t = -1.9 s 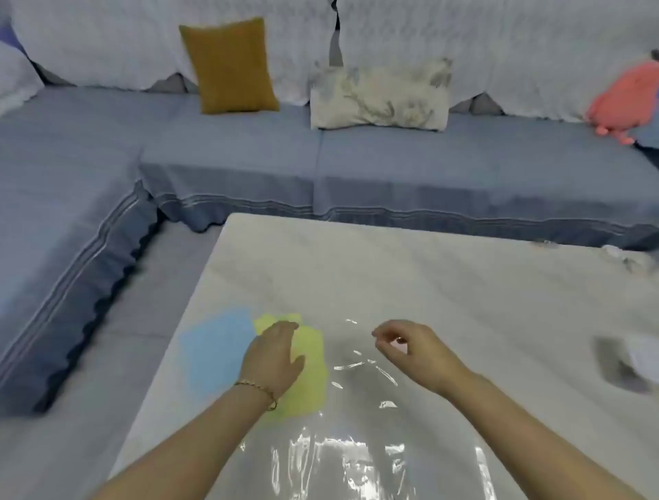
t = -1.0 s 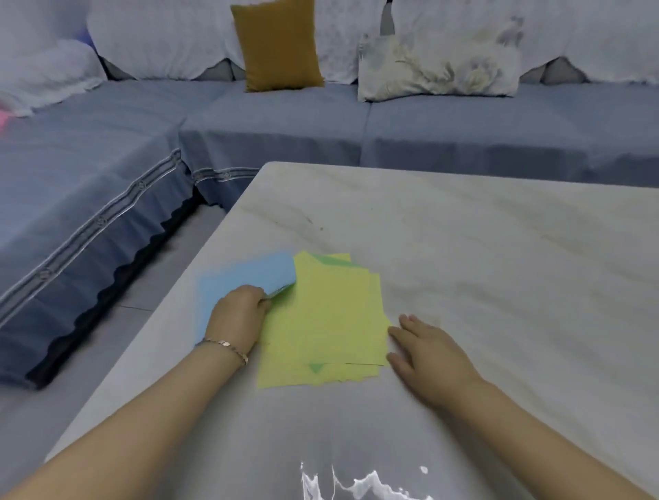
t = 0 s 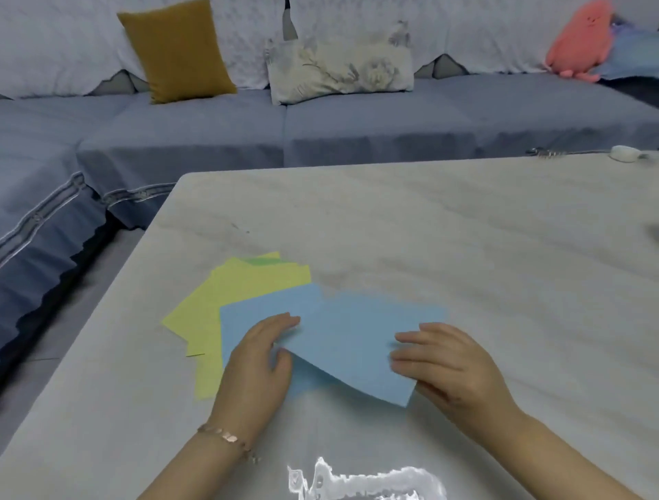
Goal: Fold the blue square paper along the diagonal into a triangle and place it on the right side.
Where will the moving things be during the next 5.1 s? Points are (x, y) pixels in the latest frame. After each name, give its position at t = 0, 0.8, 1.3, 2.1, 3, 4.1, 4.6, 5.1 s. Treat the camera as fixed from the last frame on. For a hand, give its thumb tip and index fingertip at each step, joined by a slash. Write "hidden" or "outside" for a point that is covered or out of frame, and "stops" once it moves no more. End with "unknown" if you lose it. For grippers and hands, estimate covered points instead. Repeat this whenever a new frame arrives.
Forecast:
blue paper sheet: (360, 342) (430, 358) (411, 363) (421, 365) (422, 379) (416, 365) (423, 366) (428, 373)
blue paper sheet: (257, 314) (272, 343) stops
left hand: (283, 339)/(304, 322) (406, 327)/(416, 339) (390, 343)/(392, 339) (393, 343)/(403, 327) (393, 343)/(401, 330) (369, 335)/(380, 339) (367, 335)/(373, 338) (417, 375)/(409, 360)
right hand: (401, 355)/(388, 356) (434, 340)/(438, 337) (411, 341)/(421, 331) (418, 333)/(423, 321) (417, 335)/(409, 326) (390, 366)/(391, 373) (444, 387)/(437, 385) (444, 374)/(440, 387)

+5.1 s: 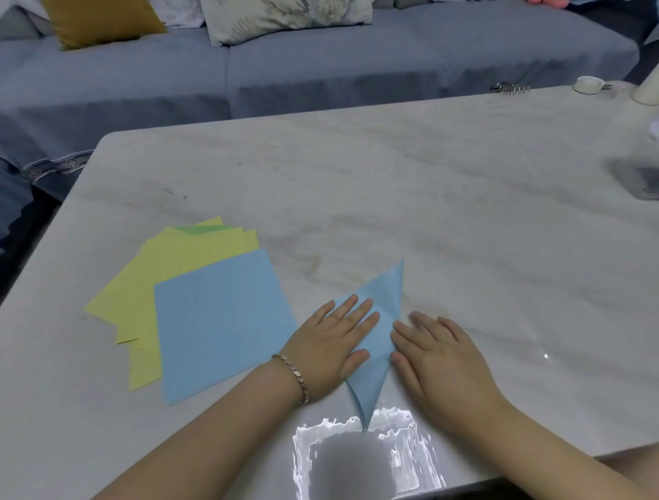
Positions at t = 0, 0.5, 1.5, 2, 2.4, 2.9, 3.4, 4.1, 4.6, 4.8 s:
blue paper sheet: (377, 335) (374, 334) (348, 330) (346, 312) (385, 301) (406, 277) stops
blue paper sheet: (221, 322) (221, 322) (221, 314) (228, 309) (224, 300) (221, 298) (215, 301) (215, 304) (326, 254) (329, 283)
left hand: (370, 337)/(366, 320) (365, 348)/(367, 321) (299, 344)/(270, 283) (246, 372)/(246, 335) (218, 374)/(237, 313) (242, 355)/(230, 329) (232, 363)/(241, 335) (267, 353)/(266, 290) (244, 316)/(233, 285) (291, 283)/(267, 292)
right hand: (395, 333)/(396, 344) (404, 275)/(402, 269) (345, 379)/(360, 337) (337, 370)/(334, 315) (403, 299)/(411, 271) (258, 315)/(283, 293) (258, 319)/(265, 313) (276, 328)/(280, 313) (382, 261)/(370, 233) (387, 306)/(372, 285)

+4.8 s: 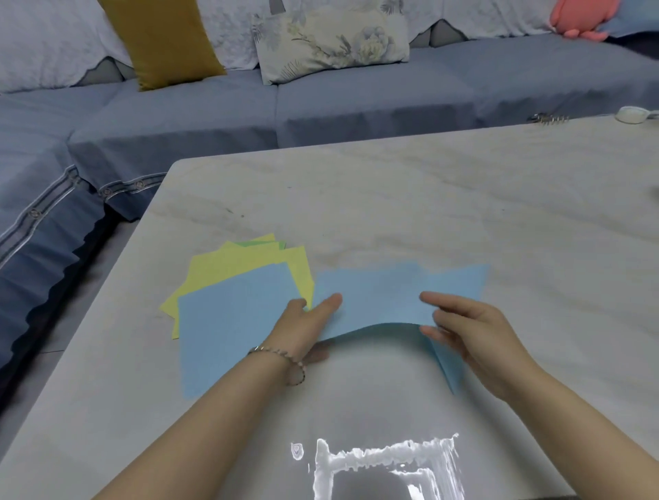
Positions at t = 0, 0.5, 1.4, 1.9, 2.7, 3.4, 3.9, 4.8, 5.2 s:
blue paper sheet: (373, 297) (387, 321) (401, 366) (405, 350) (404, 355) (413, 366) (400, 348) stops
left hand: (342, 293)/(316, 302) (350, 298)/(340, 310) (382, 324)/(383, 318) (386, 316)/(391, 303) (379, 317)/(389, 305) (390, 326)/(393, 317) (381, 310)/(383, 301) (376, 312)/(385, 300) (376, 312)/(385, 299)
right hand: (433, 318)/(418, 298) (427, 361)/(418, 342) (392, 325)/(404, 327) (410, 320)/(416, 303) (408, 319)/(411, 302) (411, 319)/(410, 316) (395, 305)/(387, 301) (456, 393)/(431, 371) (509, 360)/(495, 341)

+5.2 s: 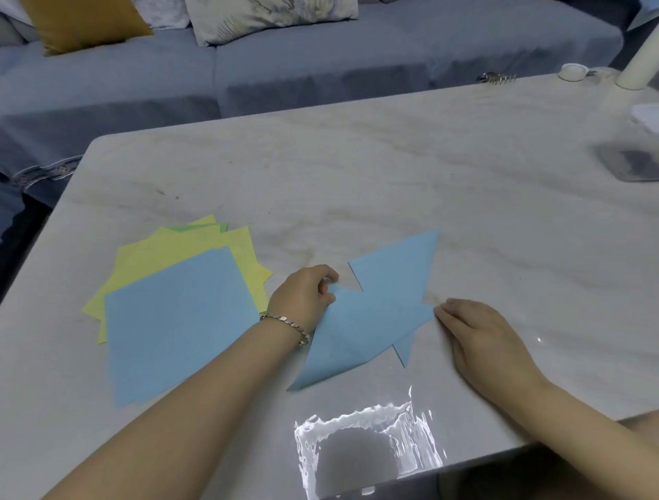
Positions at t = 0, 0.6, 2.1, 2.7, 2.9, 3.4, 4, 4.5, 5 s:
blue paper sheet: (399, 273) (399, 273) (399, 273) (399, 273) (336, 282) (420, 263) (412, 278) stops
blue paper sheet: (357, 328) (364, 327) (395, 285) (401, 265) (372, 266) (442, 249) (447, 253) stops
blue paper sheet: hidden hidden hidden hidden hidden hidden (101, 355) (333, 305) (337, 334)
blue paper sheet: (177, 320) (177, 320) (177, 320) (177, 320) (177, 320) (171, 310) (175, 285) (167, 284) (167, 284)
left hand: (326, 291)/(336, 276) (366, 385)/(376, 373) (366, 294)/(366, 285) (303, 330)/(296, 293) (241, 350)/(220, 297) (212, 340)/(205, 356) (221, 333)/(197, 338) (290, 323)/(278, 284) (316, 293)/(316, 299)
right hand: (459, 325)/(445, 308) (466, 333)/(444, 312) (421, 272)/(436, 261) (404, 277)/(411, 258) (368, 292)/(390, 260) (438, 264)/(486, 223) (312, 322)/(300, 298) (382, 326)/(366, 329) (370, 354)/(365, 358)

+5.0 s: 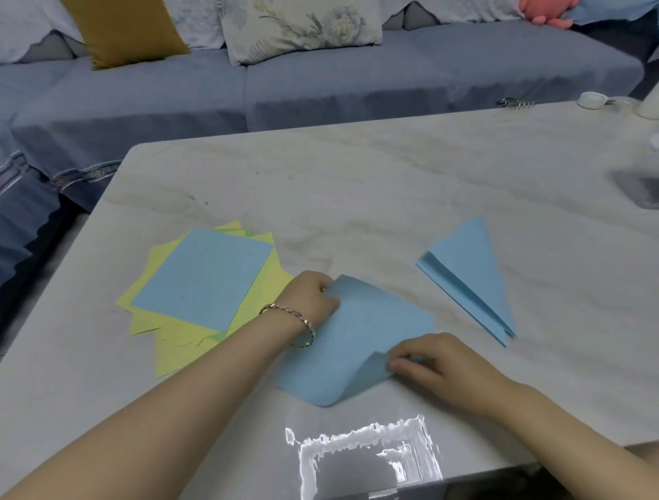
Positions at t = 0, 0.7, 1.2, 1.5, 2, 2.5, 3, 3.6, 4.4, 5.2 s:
blue paper sheet: (355, 338) (365, 340) (364, 346) (370, 344) (372, 348) (374, 349) (371, 350) (374, 349) (365, 344) (376, 329)
left hand: (336, 298)/(336, 303) (352, 309)/(352, 295) (358, 313)/(352, 309) (363, 307)/(371, 293) (355, 309)/(372, 296) (363, 311)/(369, 293) (360, 310)/(368, 296) (360, 308)/(367, 293) (352, 297)/(348, 297) (343, 296)/(347, 295)
right hand: (387, 359)/(381, 363) (376, 303)/(385, 304) (371, 309)/(387, 293) (379, 307)/(383, 294) (381, 305)/(379, 293) (379, 312)/(383, 292) (375, 311)/(380, 298) (378, 306)/(378, 298) (344, 300)/(344, 299) (421, 323)/(422, 321)

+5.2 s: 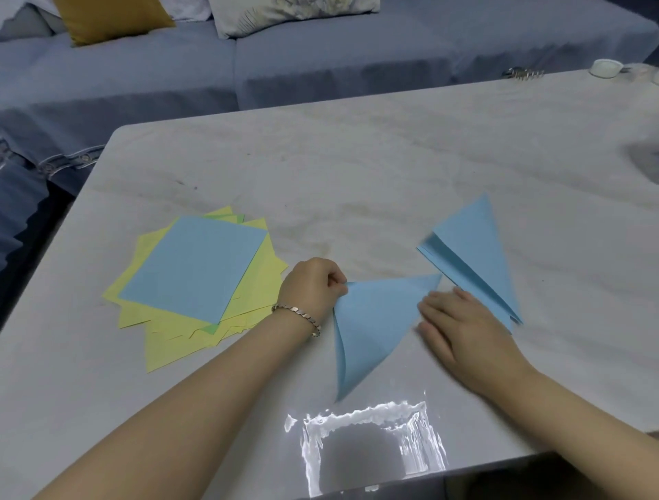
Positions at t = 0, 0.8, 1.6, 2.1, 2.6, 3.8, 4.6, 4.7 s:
blue paper sheet: (375, 320) (363, 311) (360, 292) (463, 239) (461, 249) stops
blue paper sheet: (195, 267) (195, 267) (195, 267) (186, 256) (201, 260) (351, 326) (346, 336) (347, 340)
left hand: (340, 284)/(344, 282) (326, 277)/(329, 274) (319, 260)/(321, 260) (261, 285)/(216, 251) (221, 284)/(225, 293) (312, 316)/(282, 295) (339, 293)/(353, 285) (348, 298)/(360, 279)
right hand: (422, 311)/(423, 309) (387, 316)/(391, 313) (379, 316)/(411, 274) (466, 264)/(468, 251) (358, 309)/(344, 309) (385, 357)/(370, 335) (401, 336)/(364, 325) (386, 331)/(366, 314)

